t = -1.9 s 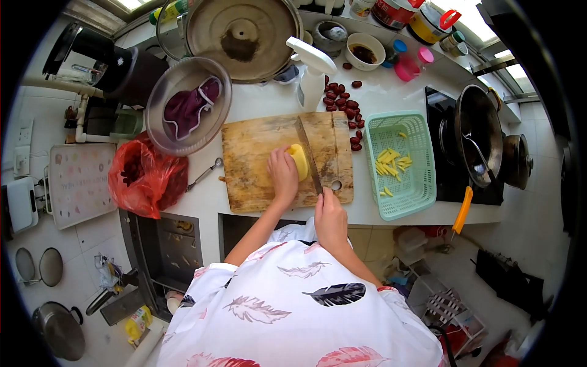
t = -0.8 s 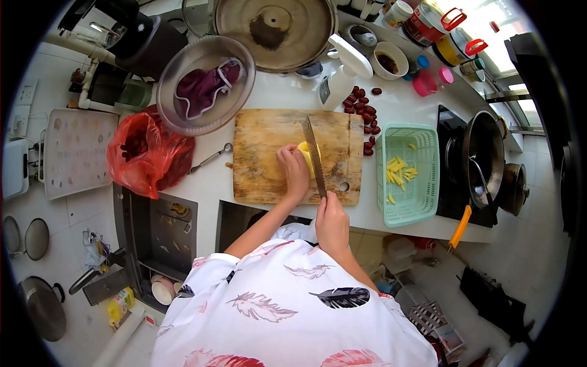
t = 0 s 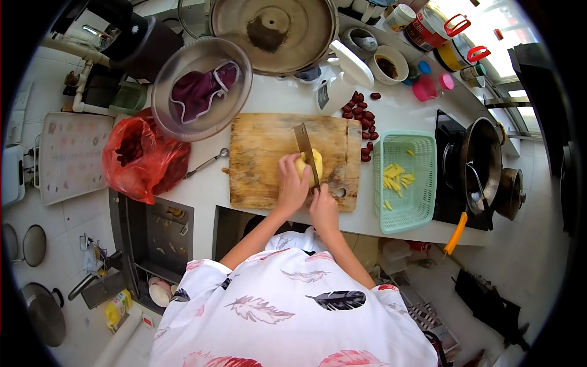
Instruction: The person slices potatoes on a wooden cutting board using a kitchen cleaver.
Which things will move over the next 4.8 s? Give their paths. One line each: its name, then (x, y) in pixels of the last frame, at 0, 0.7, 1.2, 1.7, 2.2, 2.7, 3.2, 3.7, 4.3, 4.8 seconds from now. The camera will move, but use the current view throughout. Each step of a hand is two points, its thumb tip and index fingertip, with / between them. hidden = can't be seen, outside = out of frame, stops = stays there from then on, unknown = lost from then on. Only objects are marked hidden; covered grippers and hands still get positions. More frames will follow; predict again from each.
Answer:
kitchen cleaver: (307, 154) (321, 164) (299, 170) (324, 168) (318, 167) (312, 174) (307, 174) (311, 162) (306, 177) (291, 177)
peeled potato piece: (308, 167) (284, 174) (284, 173) (301, 180) (280, 173) (283, 176) (289, 179) stops
left hand: (306, 168)/(297, 155) (287, 181)/(275, 161) (289, 179)/(273, 161) (302, 192)/(300, 170) (283, 179)/(274, 162) (283, 182)/(261, 158) (290, 189)/(278, 172) stops
right hand: (314, 190)/(319, 193) (328, 198)/(330, 200) (311, 208)/(314, 208) (331, 206)/(332, 206) (327, 206)/(328, 206) (321, 209)/(322, 210) (316, 209)/(319, 210) (316, 200)/(320, 201) (309, 219)/(312, 219) (292, 222)/(297, 215)

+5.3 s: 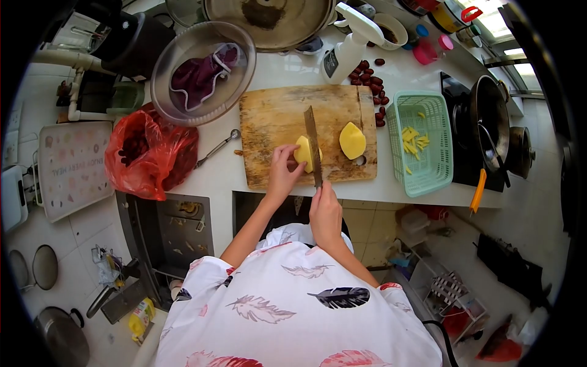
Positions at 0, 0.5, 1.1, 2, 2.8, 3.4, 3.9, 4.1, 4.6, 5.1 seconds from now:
kitchen cleaver: (314, 147) (312, 147) (310, 147) (329, 142) (338, 140) (344, 139) (353, 140) (352, 142) (363, 142) (354, 143)
peeled potato piece: (306, 154) (306, 154) (306, 154) (301, 152) (287, 157) (278, 129) (276, 140) stops
peeled potato wedge: hidden hidden hidden hidden hidden hidden (334, 154) (331, 157) (303, 150) (313, 154)
right hand: (316, 191)/(321, 185) (314, 194)/(320, 187) (312, 195)/(318, 190) (336, 176)/(339, 178) (346, 165)/(346, 176) (355, 166)/(356, 173) (365, 167)/(362, 175) (366, 169)/(364, 176) (374, 168)/(375, 177) (364, 175)/(365, 181)

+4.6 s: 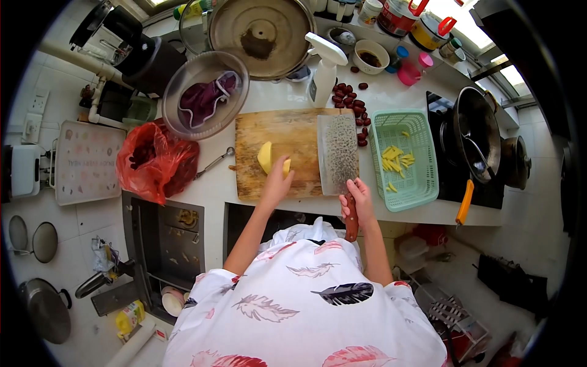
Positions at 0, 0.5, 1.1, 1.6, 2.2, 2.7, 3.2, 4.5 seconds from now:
kitchen cleaver: (338, 156) (332, 158) (310, 154) (298, 142) (300, 166) (298, 168) (299, 167) (296, 156)
peeled potato wedge: (286, 166) (297, 171) stops
left hand: (298, 174)/(294, 161) (299, 179)/(286, 161) (288, 176)/(283, 170) (295, 180)/(289, 175) (296, 174)/(289, 167) stops
right hand: (348, 180)/(350, 188) (340, 188)/(343, 194) (319, 188)/(322, 189) (311, 171)/(316, 174) (310, 204)/(313, 205) (308, 208)/(312, 208) (310, 206)/(313, 207) (308, 192)/(312, 191)

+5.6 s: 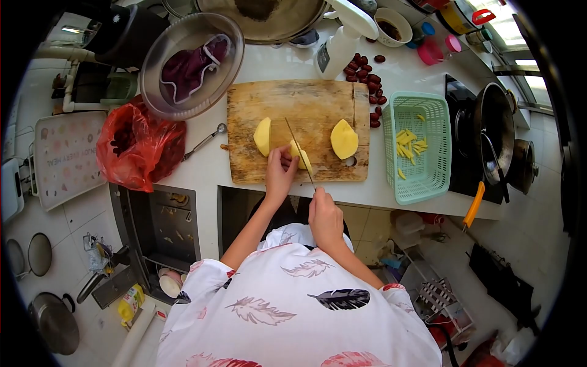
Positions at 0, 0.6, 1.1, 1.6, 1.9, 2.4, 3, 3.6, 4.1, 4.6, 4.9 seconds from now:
kitchen cleaver: (300, 152) (297, 154) (296, 146) (303, 145) (307, 156) (314, 152) (298, 158) (297, 157) (297, 151) (296, 141) (301, 144)
potato slices: hidden hidden hidden hidden (321, 172) (326, 168) (304, 164) (304, 163) (306, 161) (308, 154) (316, 161)
right hand: (314, 200)/(317, 199) (312, 201)/(315, 200) (306, 190)/(311, 187) (317, 185)/(321, 186) (326, 192)/(328, 193) (332, 190)/(334, 191) (319, 199)/(322, 198) (317, 199)/(320, 197) (317, 191)/(319, 189) (317, 177)/(321, 177) (318, 180)/(322, 179)

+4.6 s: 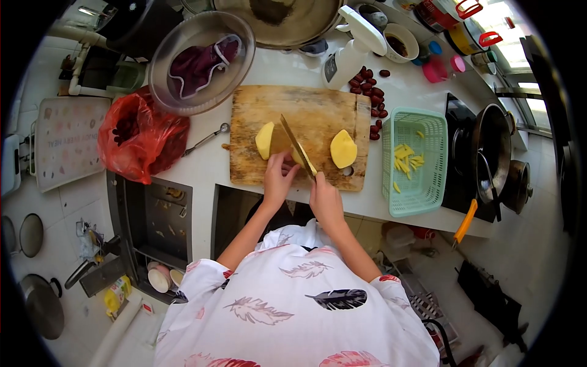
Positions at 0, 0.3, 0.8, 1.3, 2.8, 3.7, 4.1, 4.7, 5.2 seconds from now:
kitchen cleaver: (297, 147) (301, 150) (307, 145) (316, 147) (303, 144) (311, 154) (324, 174) (380, 194) (358, 177)
peeled potato half: (343, 149) (343, 149) (343, 149) (343, 149) (343, 149) (343, 149) (343, 149) (357, 159) (314, 153)
peeled potato wedge: (296, 159) (299, 162) (304, 163) (297, 161) (315, 128) (305, 117) stops
potato slices: (307, 161) (314, 168) (319, 162) (324, 156) (325, 141) (331, 141) (329, 111) (321, 110) (321, 110)
left hand: (297, 166)/(290, 152) (300, 170)/(294, 150) (305, 171)/(299, 152) (293, 169)/(295, 159) (307, 143)/(317, 126) (326, 150)/(333, 137) (324, 115)/(334, 108) (354, 167)/(362, 146) (316, 149)/(302, 128)
right hand: (314, 184)/(318, 184) (315, 186)/(319, 186) (321, 180)/(326, 182) (334, 186)/(338, 189) (350, 166)/(343, 148) (353, 170)/(339, 154) (361, 197)/(354, 183) (384, 233)/(386, 224) (365, 215)/(366, 207)

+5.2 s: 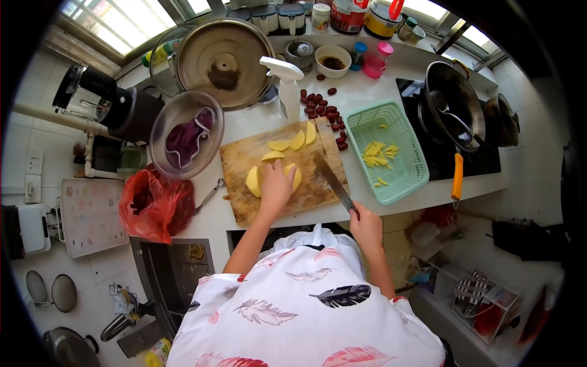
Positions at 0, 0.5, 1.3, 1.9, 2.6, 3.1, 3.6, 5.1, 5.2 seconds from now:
kitchen cleaver: (334, 183) (318, 174) (314, 175) (312, 181) (313, 188) stops
peeled potato half: (292, 177) (294, 179) (302, 175) (305, 173) (308, 174) (309, 176) (309, 176) (309, 181) (309, 181)
left hand: (293, 174)/(277, 162) (301, 192)/(281, 179) (295, 186)/(290, 176) (302, 195)/(305, 178) (303, 195)/(301, 178) (302, 195)/(301, 177) (301, 195)/(300, 180) (289, 192)/(299, 181) (289, 192)/(299, 181)
right hand: (353, 212)/(353, 205) (333, 201)/(333, 196) (331, 207)/(333, 197) (331, 212)/(331, 205) (331, 218)/(332, 216) stops

